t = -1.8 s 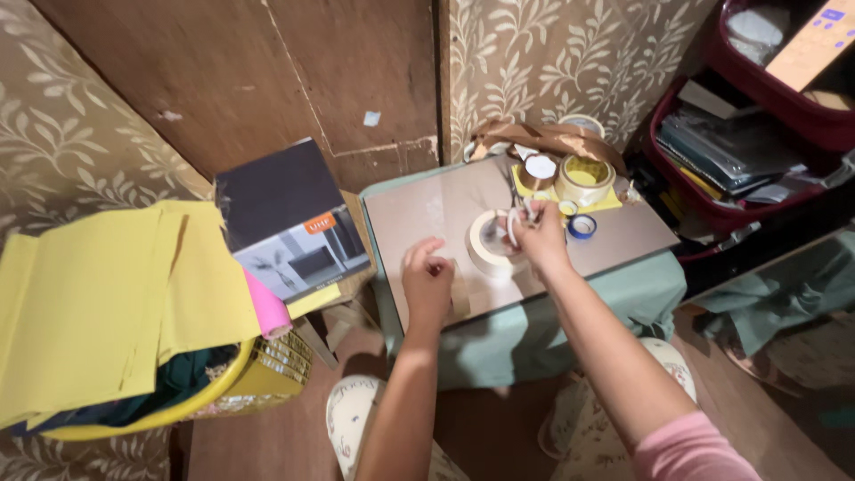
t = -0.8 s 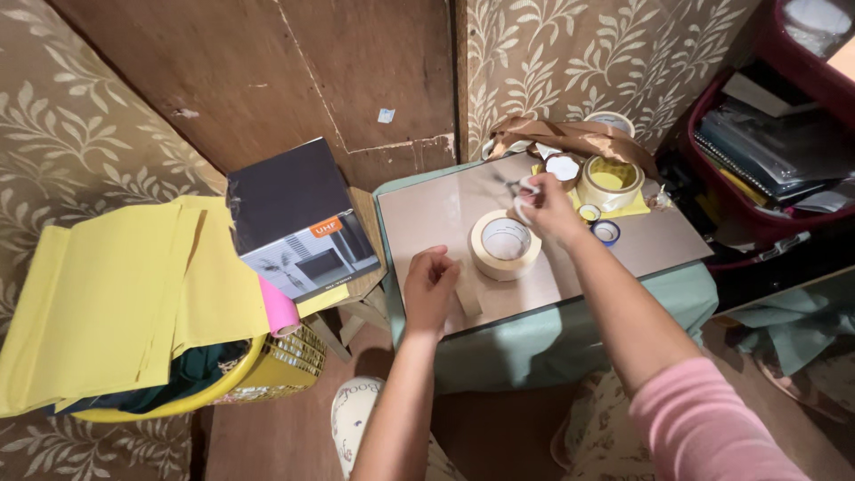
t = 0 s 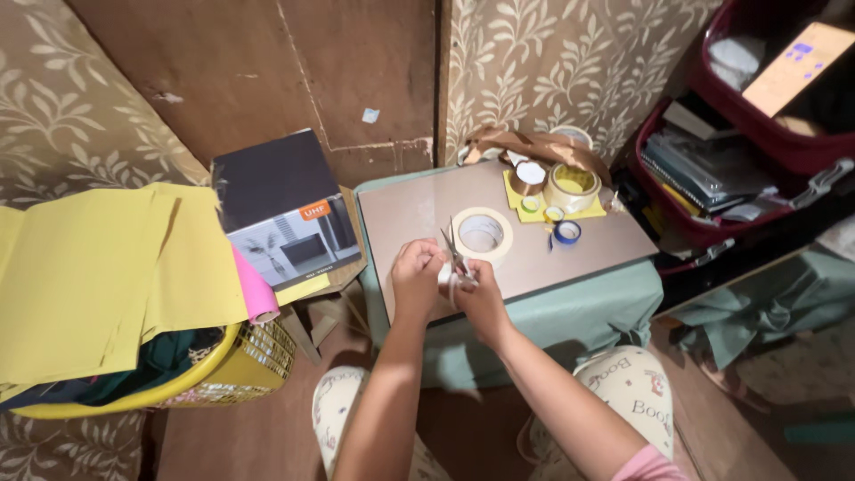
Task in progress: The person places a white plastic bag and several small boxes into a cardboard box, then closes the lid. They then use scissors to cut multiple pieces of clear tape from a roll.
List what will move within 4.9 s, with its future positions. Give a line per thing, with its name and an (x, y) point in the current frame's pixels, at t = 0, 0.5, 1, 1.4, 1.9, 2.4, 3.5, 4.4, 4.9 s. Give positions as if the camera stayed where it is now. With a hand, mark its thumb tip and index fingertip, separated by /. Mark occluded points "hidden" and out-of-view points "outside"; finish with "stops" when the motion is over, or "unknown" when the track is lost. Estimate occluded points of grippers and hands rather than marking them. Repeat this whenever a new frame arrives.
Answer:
white-handled scissors: (456, 259) (492, 264) (487, 266) (486, 265) (501, 212) (485, 194) (493, 200) (498, 267) (492, 258)
right hand: (449, 289)/(463, 266) (511, 283)/(512, 264) (506, 283)/(511, 270) (502, 285)/(511, 272) (498, 242)/(503, 218) (477, 225)/(487, 196) (477, 224)/(501, 205) (499, 290)/(505, 273) (514, 289)/(522, 265)

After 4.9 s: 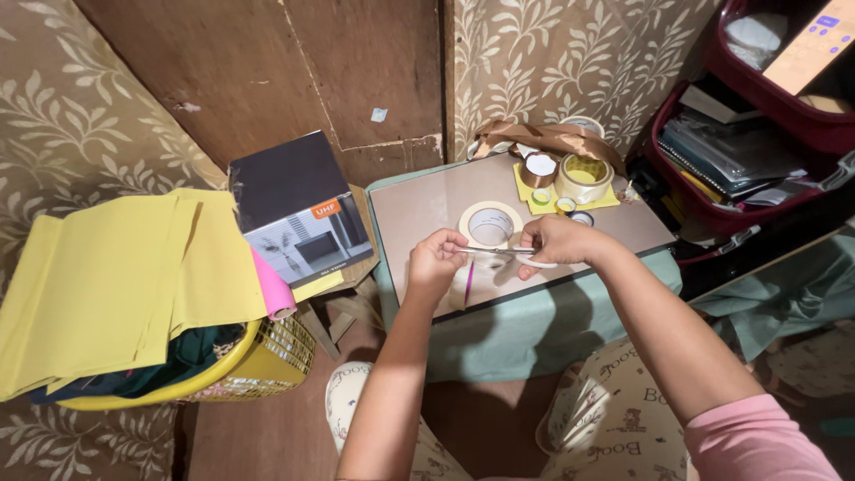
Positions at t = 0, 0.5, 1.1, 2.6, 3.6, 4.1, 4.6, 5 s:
white-handled scissors: (502, 251) (501, 254) (475, 205) (463, 208) (448, 240) (470, 243) (488, 250) (486, 255)
clear tape roll with purple core: (461, 285) (458, 288) (463, 290) (435, 286) (444, 282) (451, 275) (450, 280) (447, 281)
left hand: (464, 257)/(466, 246) (463, 256)/(463, 243) (467, 261)/(469, 234) (433, 252)/(414, 218) (436, 246)/(423, 216) (439, 246)/(428, 216) (448, 255)/(448, 229) (444, 257)/(445, 227)
right hand: (525, 280)/(532, 257) (522, 282)/(534, 258) (469, 232)/(481, 203) (472, 226)/(479, 203) (455, 261)/(465, 238) (456, 273)/(472, 239) (502, 278)/(511, 253) (502, 282)/(512, 263)

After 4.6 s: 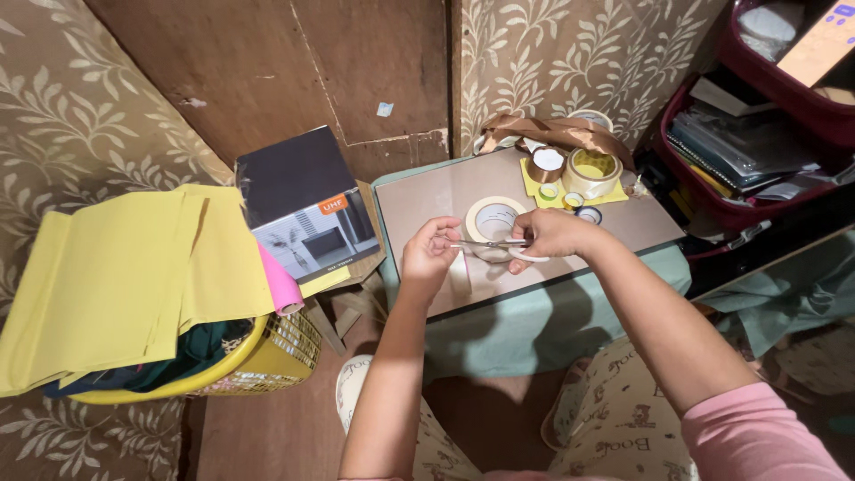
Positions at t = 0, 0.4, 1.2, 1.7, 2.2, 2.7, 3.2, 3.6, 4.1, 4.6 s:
white-handled scissors: (498, 244) (496, 249) (516, 221) (504, 189) (481, 194) (477, 196) (547, 209) (535, 236) (533, 202) (487, 234)
left hand: (457, 250)/(457, 224) (454, 252)/(455, 222) (460, 252)/(452, 213) (458, 248)/(444, 209) (459, 253)/(447, 217) (462, 252)/(450, 216) (461, 250)/(448, 218) (457, 252)/(448, 216) (453, 247)/(451, 213) (457, 241)/(453, 237)
right hand: (512, 273)/(521, 247) (513, 276)/(522, 258) (507, 249)/(512, 225) (490, 213)/(505, 197) (483, 221)/(495, 204) (478, 217)/(496, 199) (527, 229)/(563, 210) (510, 250)/(540, 238) (520, 210)/(531, 197) (478, 248)/(490, 223)

